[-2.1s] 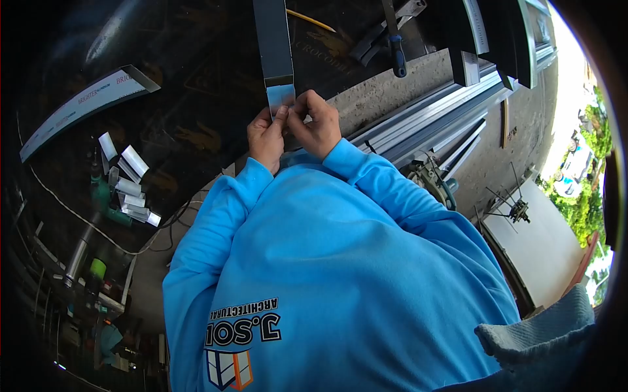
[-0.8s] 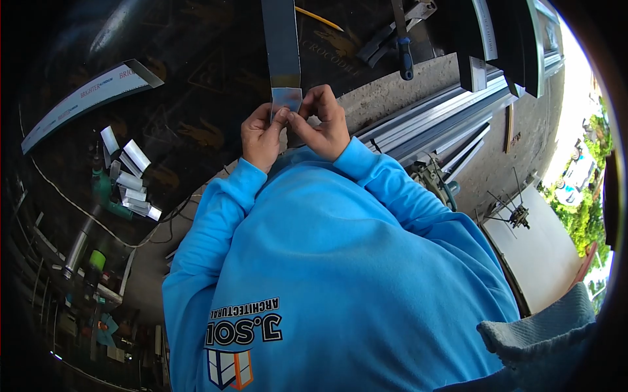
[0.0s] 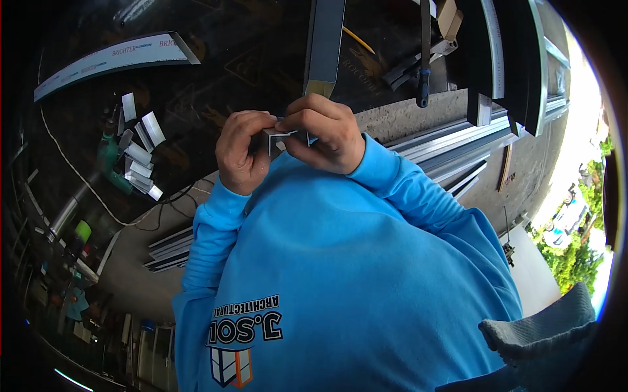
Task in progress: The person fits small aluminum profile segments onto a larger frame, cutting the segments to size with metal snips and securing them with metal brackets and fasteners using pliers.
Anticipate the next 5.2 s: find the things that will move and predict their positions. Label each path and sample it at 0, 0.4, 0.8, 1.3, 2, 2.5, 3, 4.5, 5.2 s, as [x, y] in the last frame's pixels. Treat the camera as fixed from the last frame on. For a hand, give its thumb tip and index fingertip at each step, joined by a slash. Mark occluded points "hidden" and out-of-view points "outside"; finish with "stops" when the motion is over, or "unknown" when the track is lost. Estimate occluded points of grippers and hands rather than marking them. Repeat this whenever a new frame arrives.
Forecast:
small aluminum angle bracket: [272, 139] [238, 137] [213, 129] [235, 114] [223, 132] [239, 131] [296, 112] [314, 90] [277, 113]
small aluminum angle bracket: [286, 135] [265, 123] [250, 129] [253, 122] [231, 132] [248, 134] [335, 105] [326, 92] [302, 115]
left hand: [265, 133]/[273, 120] [236, 144]/[230, 127] [229, 137]/[215, 123] [248, 131]/[244, 112] [231, 139]/[221, 119] [241, 141]/[221, 110] [290, 118]/[285, 106] [310, 97]/[303, 92] [283, 119]/[276, 105]
right hand: [289, 139]/[284, 127] [275, 114]/[267, 106] [261, 111]/[252, 104] [255, 112]/[255, 97] [239, 128]/[229, 102] [253, 149]/[243, 124] [328, 112]/[333, 97] [325, 101]/[337, 90] [305, 116]/[306, 106]

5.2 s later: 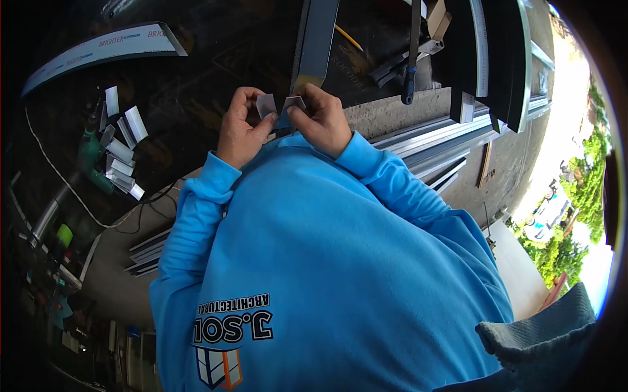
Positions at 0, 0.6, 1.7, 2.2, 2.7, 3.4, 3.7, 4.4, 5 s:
small aluminum angle bracket: [266, 106] [208, 128] [204, 171] [297, 219] [333, 248] [335, 262] [327, 258] [237, 205] [197, 147]
small aluminum angle bracket: [291, 109] [220, 123] [200, 181] [287, 223] [326, 251] [335, 255] [327, 246] [256, 212] [206, 149]
left hand: [272, 112]/[265, 98] [218, 126]/[215, 122] [210, 171]/[214, 162] [301, 221]/[307, 215] [330, 253]/[333, 245] [334, 267]/[338, 257] [325, 262]/[326, 255] [244, 209]/[253, 192] [194, 165]/[201, 124]
right hand: [295, 109]/[296, 99] [220, 126]/[218, 108] [258, 193]/[266, 178] [287, 236]/[285, 237] [329, 242]/[329, 232] [336, 261]/[339, 248] [327, 254]/[333, 239] [264, 211]/[270, 197] [208, 155]/[224, 129]

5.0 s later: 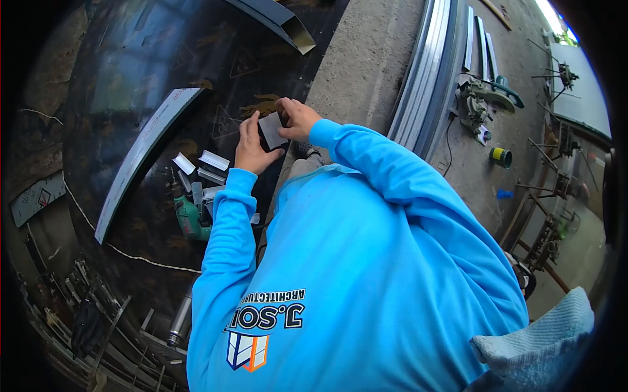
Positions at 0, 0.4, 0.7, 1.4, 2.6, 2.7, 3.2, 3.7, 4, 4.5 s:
small aluminum angle bracket: [268, 131] [267, 130] [269, 130] [260, 130] [242, 115] stops
small aluminum angle bracket: [277, 128] [277, 127] [274, 128] [267, 127] [246, 108] stops
left hand: [278, 148]/[256, 112] [273, 144]/[261, 114] [273, 144]/[263, 114] [264, 142]/[252, 117] [253, 124]/[230, 103] [255, 124]/[231, 104] [256, 127]/[218, 109] [252, 121]/[220, 109] [250, 122]/[224, 114] [250, 121]/[224, 114]
right hand: [281, 130]/[278, 106] [288, 144]/[274, 107] [285, 143]/[270, 107] [277, 141]/[265, 108] [264, 116]/[237, 96] [264, 116]/[236, 97] [266, 113]/[231, 93] [265, 114]/[236, 97] stops

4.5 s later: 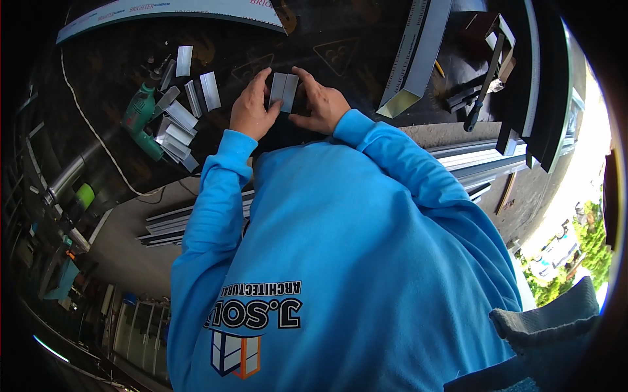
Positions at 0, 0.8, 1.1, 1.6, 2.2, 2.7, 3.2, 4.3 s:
right hand: [295, 119]/[297, 71] [295, 117]/[295, 76] [296, 115]/[295, 80] [295, 114]/[297, 84] [294, 114]/[299, 91] [294, 112]/[299, 93] [294, 112]/[299, 94] [294, 111]/[299, 88]

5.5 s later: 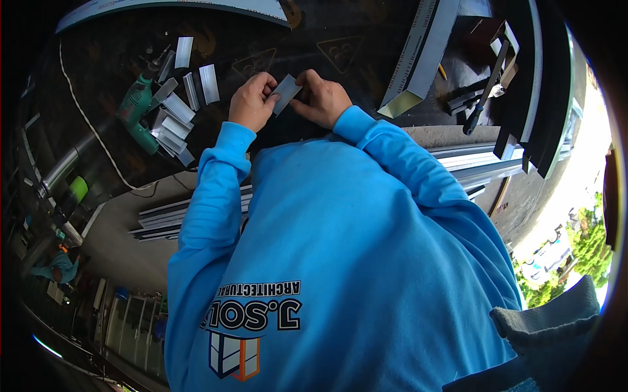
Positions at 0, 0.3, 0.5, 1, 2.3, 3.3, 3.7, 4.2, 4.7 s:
left hand: [277, 96]/[273, 85] [277, 96]/[274, 87] [278, 98]/[275, 87] [275, 99]/[274, 92] [276, 99]/[273, 92] [278, 118]/[283, 77] [282, 118]/[286, 82] stops
right hand: [294, 105]/[302, 83] [291, 102]/[301, 81] [290, 102]/[300, 80] [302, 105]/[303, 95] [309, 109]/[303, 103] [307, 107]/[307, 88] [300, 110]/[302, 101] [300, 111]/[301, 98] [300, 118]/[298, 98]

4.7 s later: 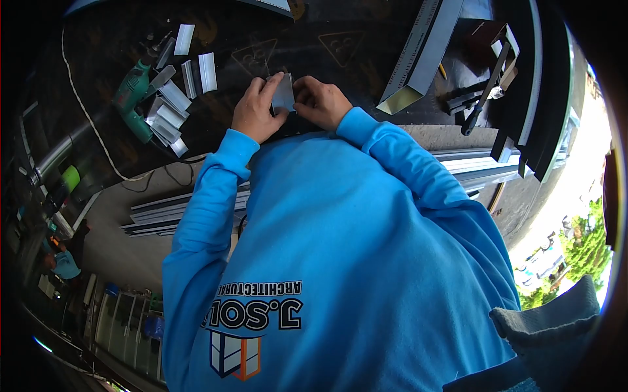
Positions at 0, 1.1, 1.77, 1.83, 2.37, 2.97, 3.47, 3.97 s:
small aluminum angle bracket: [282, 93] [223, 119] [261, 259] [264, 264] [196, 269] [143, 270] [137, 249] [86, 251]
left hand: [283, 111]/[283, 74] [226, 126]/[230, 119] [261, 254]/[269, 258] [263, 258]/[272, 262] [237, 240]/[246, 238] [140, 268]/[143, 266] [134, 248]/[138, 246] [84, 251]/[86, 250]
right hand: [298, 109]/[297, 90] [241, 139]/[232, 121] [186, 206]/[181, 200] [183, 208]/[179, 203] [151, 209]/[151, 206] [110, 223]/[110, 220] [96, 239]/[96, 237] [86, 235]/[86, 234]

